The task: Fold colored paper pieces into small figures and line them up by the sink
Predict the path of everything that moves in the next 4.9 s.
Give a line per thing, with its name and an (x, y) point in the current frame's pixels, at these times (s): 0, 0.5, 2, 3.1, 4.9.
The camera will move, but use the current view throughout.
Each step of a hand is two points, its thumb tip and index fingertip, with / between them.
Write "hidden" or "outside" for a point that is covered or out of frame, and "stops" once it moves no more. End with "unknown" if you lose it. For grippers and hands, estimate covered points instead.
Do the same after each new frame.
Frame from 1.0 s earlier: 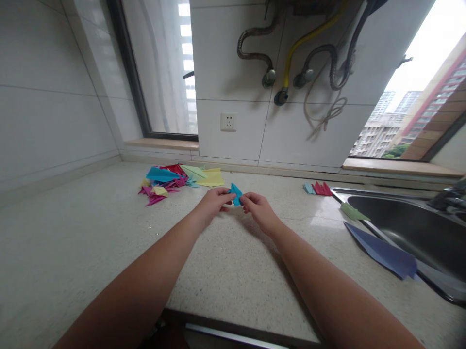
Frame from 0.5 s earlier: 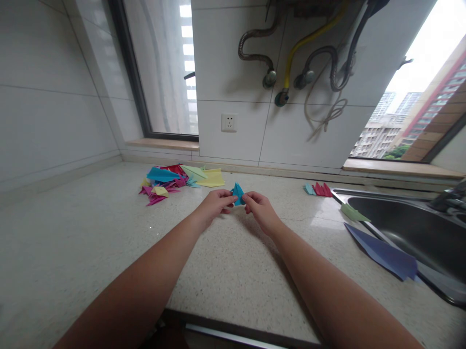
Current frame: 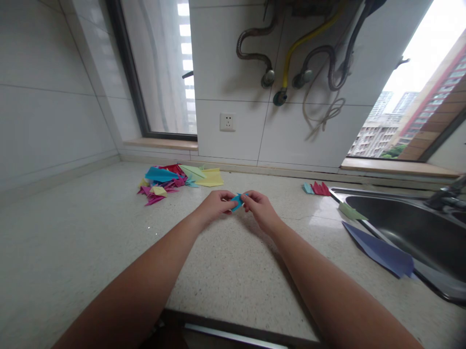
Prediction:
small blue origami crane: (237, 202) (241, 202) (239, 191) (239, 189) (330, 184)
left hand: (241, 204)/(240, 201) (241, 205)/(243, 203) (240, 199)/(240, 198) (239, 198)/(237, 196) (243, 209)/(243, 214)
right hand: (242, 196)/(241, 200) (246, 194)/(248, 202) (240, 199)/(240, 201) (237, 199)/(244, 196) (332, 187)/(337, 191)

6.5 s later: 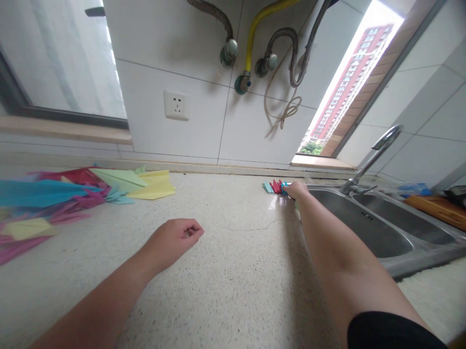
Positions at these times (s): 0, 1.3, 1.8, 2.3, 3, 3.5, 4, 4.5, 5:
small magenta origami crane: hidden hidden hidden hidden hidden hidden (144, 199) (179, 215) (185, 207)
left hand: (202, 232)/(202, 237) (202, 232)/(202, 237) (194, 236)/(202, 234) (191, 238)/(202, 232) (176, 226)/(178, 226) (81, 205)/(81, 198) (132, 196)/(135, 192) (177, 213)/(177, 209) (190, 224)/(192, 211)
right hand: (283, 188)/(290, 191) (240, 171)/(237, 170) (179, 223)/(182, 221) (181, 218)/(182, 229) (181, 217)/(178, 228) (179, 223)/(176, 229) (179, 222)/(178, 225) (186, 215)/(188, 215) (193, 217)/(196, 214)

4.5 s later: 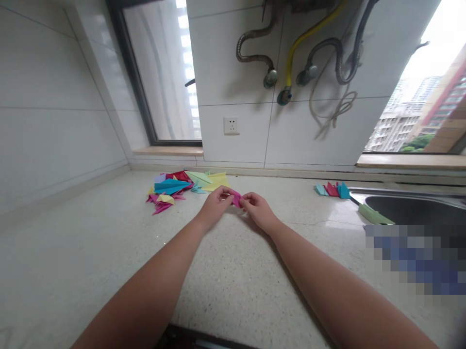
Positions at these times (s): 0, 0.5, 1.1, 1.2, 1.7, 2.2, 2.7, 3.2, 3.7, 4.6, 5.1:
small magenta origami crane: (236, 199) (240, 192) (249, 202) (248, 201) (250, 203) (249, 204) (249, 204) (246, 209) (249, 208) (248, 208) (245, 206)
left hand: (235, 196)/(235, 194) (244, 202)/(244, 197) (250, 210)/(249, 207) (250, 210)/(249, 206) (253, 210)/(254, 208) (251, 208)/(253, 210) (251, 207)/(249, 210) (248, 202)/(247, 203) (252, 207)/(250, 203) (251, 208)/(250, 204) (250, 202)/(248, 203)
right hand: (240, 199)/(241, 201) (245, 199)/(247, 198) (250, 212)/(250, 209) (250, 211)/(250, 208) (254, 206)/(253, 209) (252, 207)/(251, 211) (252, 208)/(255, 212) (249, 211)/(251, 215) (251, 208)/(255, 212) (250, 212)/(252, 208) (250, 209)/(249, 206)

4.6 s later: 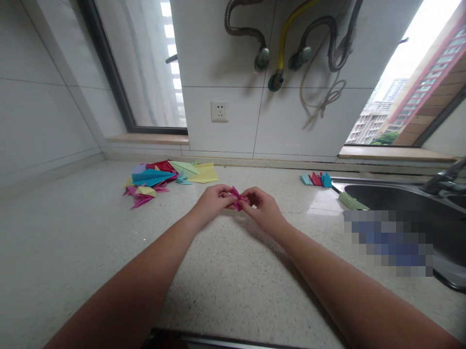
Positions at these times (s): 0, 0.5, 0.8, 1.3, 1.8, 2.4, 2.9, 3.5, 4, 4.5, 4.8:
left hand: (240, 198)/(238, 195) (238, 192)/(236, 193) (238, 191)/(235, 197) (235, 185)/(234, 194) (233, 185)/(233, 192) (238, 189)/(240, 194) (241, 197)/(242, 196) (241, 196)/(243, 197) (242, 204)/(244, 195) (243, 202)/(245, 200) (243, 201)/(246, 200)
right hand: (239, 203)/(241, 198) (238, 199)/(237, 197) (237, 199)/(240, 208) (238, 199)/(242, 205) (236, 200)/(242, 206) (240, 197)/(241, 196) (241, 196)/(240, 201) (242, 200)/(238, 192) stops

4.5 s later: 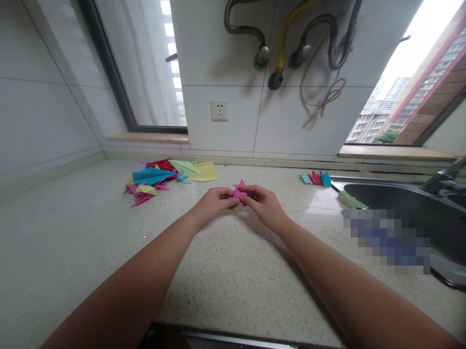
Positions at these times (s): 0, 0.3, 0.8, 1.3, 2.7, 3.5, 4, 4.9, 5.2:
left hand: (242, 200)/(244, 198) (242, 199)/(245, 198) (240, 195)/(234, 189) (240, 197)/(240, 191) (241, 196)/(241, 190) (240, 195)/(241, 190) (239, 192)/(239, 186) (238, 194)/(228, 184) (241, 196)/(239, 194)
right hand: (241, 198)/(238, 189) (241, 197)/(238, 188) (241, 197)/(242, 195) (241, 199)/(239, 191) (242, 196)/(241, 192) (239, 197)/(239, 190) (244, 193)/(241, 187) (244, 194)/(248, 182) (245, 193)/(248, 183)

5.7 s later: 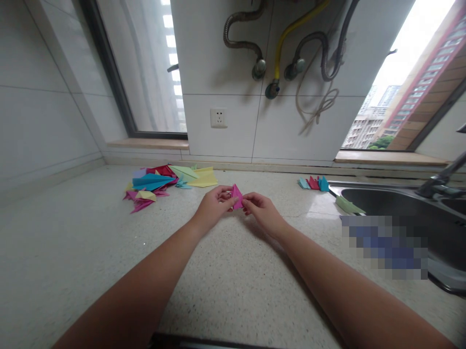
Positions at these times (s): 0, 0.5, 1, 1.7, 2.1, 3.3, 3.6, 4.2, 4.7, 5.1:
small magenta origami crane: (237, 198) (235, 200) (236, 197) (247, 185) (244, 190) (240, 202) (242, 203) (243, 204) (239, 201) (237, 200)
left hand: (239, 199)/(235, 190) (235, 196)/(233, 193) (238, 196)/(236, 200) (235, 191)/(240, 196) (231, 188)/(236, 194) (235, 197)/(237, 200) (239, 201)/(239, 203) (238, 202)/(235, 204) (231, 191)/(232, 197) (230, 190)/(231, 197)
right hand: (242, 201)/(240, 201) (241, 203)/(238, 204) (242, 204)/(243, 200) (247, 196)/(249, 192) (244, 201)/(246, 194) (243, 208)/(240, 202) (238, 204)/(240, 206) (238, 204)/(243, 209) (244, 199)/(239, 202) (245, 201)/(245, 192)

